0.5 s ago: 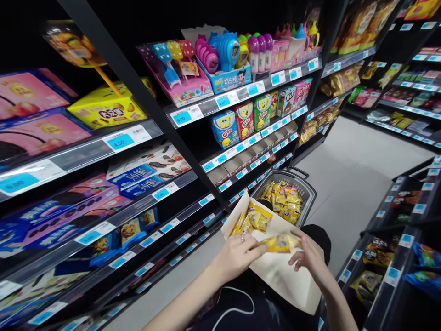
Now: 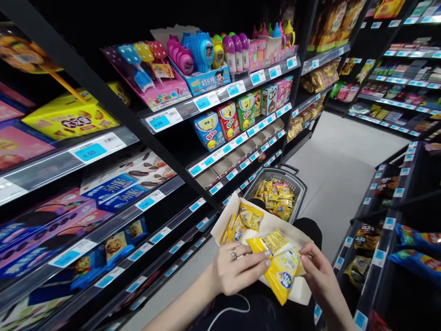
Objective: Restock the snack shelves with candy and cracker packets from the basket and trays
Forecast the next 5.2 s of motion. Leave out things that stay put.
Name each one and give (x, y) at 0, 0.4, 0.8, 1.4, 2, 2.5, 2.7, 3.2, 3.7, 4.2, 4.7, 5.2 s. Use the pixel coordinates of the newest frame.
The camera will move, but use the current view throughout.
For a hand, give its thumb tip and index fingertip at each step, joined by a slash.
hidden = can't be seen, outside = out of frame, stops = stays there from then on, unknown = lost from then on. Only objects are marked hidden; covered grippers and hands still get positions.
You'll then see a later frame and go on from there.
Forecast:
yellow cracker packet: (277, 263) (276, 249) (279, 259) (274, 265) (283, 253) (289, 259) (304, 230) hidden hidden hidden hidden hidden
yellow cracker packet: hidden hidden hidden hidden hidden hidden hidden (247, 225) (288, 258) (287, 253) (281, 256) (293, 277)
left hand: (258, 269)/(273, 267) (271, 255)/(269, 241) (273, 258)/(271, 258) (265, 253)/(261, 246) (268, 252)/(264, 263) (262, 242)/(256, 255) (239, 228)/(238, 225) (241, 230)/(246, 232) (260, 246)/(274, 238) (275, 256)/(276, 254) (272, 250)/(267, 251) (264, 272)/(277, 252)
right hand: (306, 254)/(304, 258) (294, 270)/(297, 252) (299, 267)/(296, 267) (295, 269)/(294, 268) (303, 268)/(300, 267) (309, 269)/(310, 284) (314, 246)/(312, 249) (286, 216)/(284, 215) (304, 267)/(318, 237) (301, 278)/(300, 269) (301, 270)/(307, 277) (319, 286)/(314, 272)

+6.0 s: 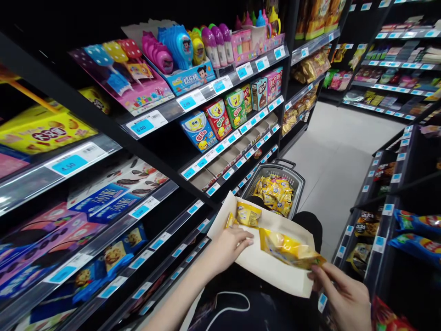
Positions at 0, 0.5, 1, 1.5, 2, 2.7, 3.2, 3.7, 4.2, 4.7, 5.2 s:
white cardboard display tray: (260, 246) (260, 246) (260, 246) (260, 246) (260, 246) (260, 246) (260, 246) (260, 246) (260, 246) (260, 246) (264, 228)
yellow cracker packet: (289, 250) (284, 200) hidden hidden hidden hidden hidden hidden hidden hidden hidden
yellow cracker packet: hidden (235, 224) (257, 239) (277, 249) (293, 210) (283, 238) (266, 235) (261, 226) (261, 231) (275, 249) (288, 193)
yellow cracker packet: (249, 215) (249, 215) (249, 215) (249, 215) (252, 214) (253, 212) (253, 208) (254, 209) (249, 210) (236, 213) (236, 213)
left hand: (252, 240)/(251, 246) (227, 229)/(230, 226) (242, 240)/(251, 236) (250, 237)/(255, 228) (245, 217)/(251, 204) (248, 210)/(251, 208) (254, 220)/(245, 199) (250, 211)/(249, 206) (242, 208)/(241, 212) (269, 243)/(275, 213) (220, 211)/(209, 195)
right hand: (315, 272)/(312, 268) (289, 203)/(288, 194) (289, 249)/(283, 226) (298, 261)/(295, 246) (302, 218)/(302, 209) (290, 254)/(286, 247) (272, 238)/(273, 241) (261, 232)/(265, 228) (265, 234)/(267, 229) (277, 253)/(273, 234) (294, 192)/(296, 189)

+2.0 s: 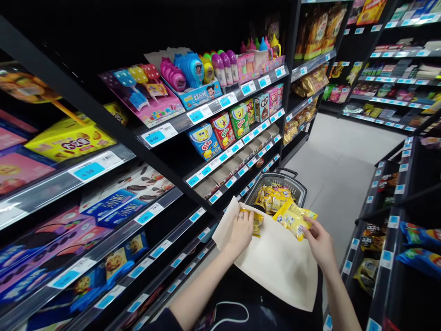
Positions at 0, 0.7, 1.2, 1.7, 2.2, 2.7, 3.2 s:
white cardboard display tray: (267, 255) (267, 255) (267, 255) (267, 255) (267, 255) (267, 255) (265, 235)
yellow cracker packet: (294, 219) (285, 248) (268, 244) (262, 235) (263, 240) (277, 258) (289, 202)
yellow cracker packet: (254, 222) (255, 221) (255, 216) (255, 217) (251, 217) (238, 220) (238, 220)
left hand: (247, 225)/(252, 212) (250, 218)/(253, 216) (256, 229)/(247, 207) (252, 219)/(251, 214) (244, 216)/(242, 220) (270, 251)/(277, 221) (222, 218)/(212, 202)
right hand: (304, 227)/(304, 218) (292, 265)/(288, 257) (274, 247)/(275, 251) (263, 241)/(267, 237) (266, 243)/(269, 238) (279, 262)/(275, 242) (295, 201)/(297, 198)

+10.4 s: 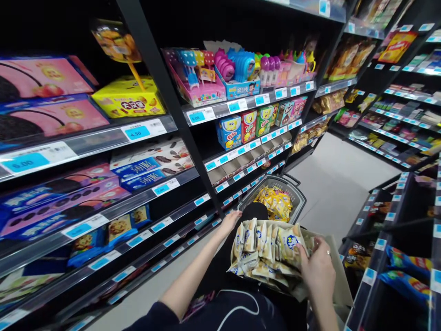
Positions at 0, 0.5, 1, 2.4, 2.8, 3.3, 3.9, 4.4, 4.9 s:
cream-colored cracker packet: (291, 246) (290, 268) (299, 255) (300, 245) (300, 241) (297, 239) (308, 249) (303, 244) (306, 253)
left hand: (241, 210)/(245, 213) (279, 241)/(286, 222) (287, 248)/(288, 232) (289, 247)/(295, 244) (297, 247)/(298, 247) (285, 229)/(280, 212) (277, 224)/(279, 228) (284, 235)/(281, 238) (285, 239)/(279, 241)
right hand: (300, 241)/(308, 239) (318, 271)/(306, 265) (322, 270)/(316, 253) (307, 253)/(305, 256) (309, 250)/(306, 257) (315, 247)/(320, 242) (330, 266)/(326, 262) (322, 253)/(331, 250) (322, 265)/(322, 269)

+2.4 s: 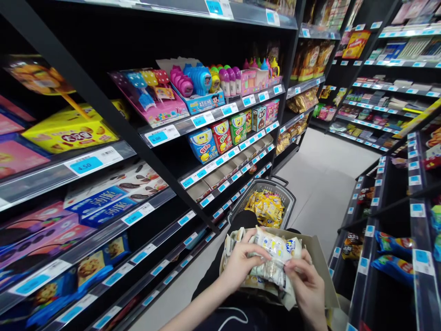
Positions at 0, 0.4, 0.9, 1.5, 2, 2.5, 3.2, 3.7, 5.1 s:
cream-colored cracker packet: (276, 258) (274, 255) (272, 253) (277, 266) (279, 258) (283, 267) (280, 261) (262, 206) (269, 207)
left hand: (267, 261)/(272, 258) (272, 262)/(274, 262) (258, 244)/(255, 225) (249, 241)/(252, 245) (261, 250)/(259, 253) (262, 254)/(258, 257) (250, 256)/(256, 258) (241, 270)/(240, 271) (254, 280)/(257, 262)
right hand: (285, 265)/(285, 268) (286, 262)/(286, 269) (293, 256)/(299, 250) (304, 279)/(296, 277) (300, 262)/(309, 257) (302, 276)/(303, 279) (308, 260)/(301, 259) (265, 203)/(267, 205) (281, 270)/(278, 268)

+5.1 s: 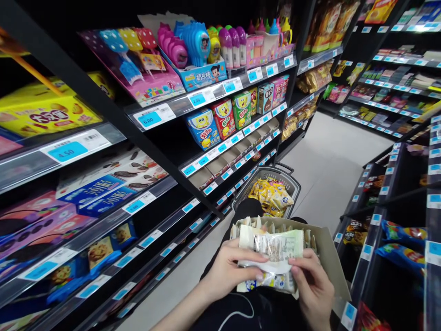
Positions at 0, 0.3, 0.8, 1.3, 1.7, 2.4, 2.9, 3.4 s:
cream-colored cracker packet: (270, 259) (275, 260) (278, 258) (285, 273) (283, 266) (279, 252) (275, 256) (270, 256)
left hand: (264, 278)/(267, 259) (266, 266)/(263, 267) (263, 245)/(254, 260) (262, 256)/(263, 259) (260, 250)/(265, 250) (254, 241)/(254, 251) (252, 248)/(256, 229) (248, 242)/(250, 251)
right hand: (293, 266)/(290, 265) (297, 266)/(293, 269) (300, 261)/(299, 272) (318, 269)/(316, 274) (301, 276)/(303, 269) (303, 264)/(303, 273) (300, 266)/(306, 251) (307, 268)/(296, 260)

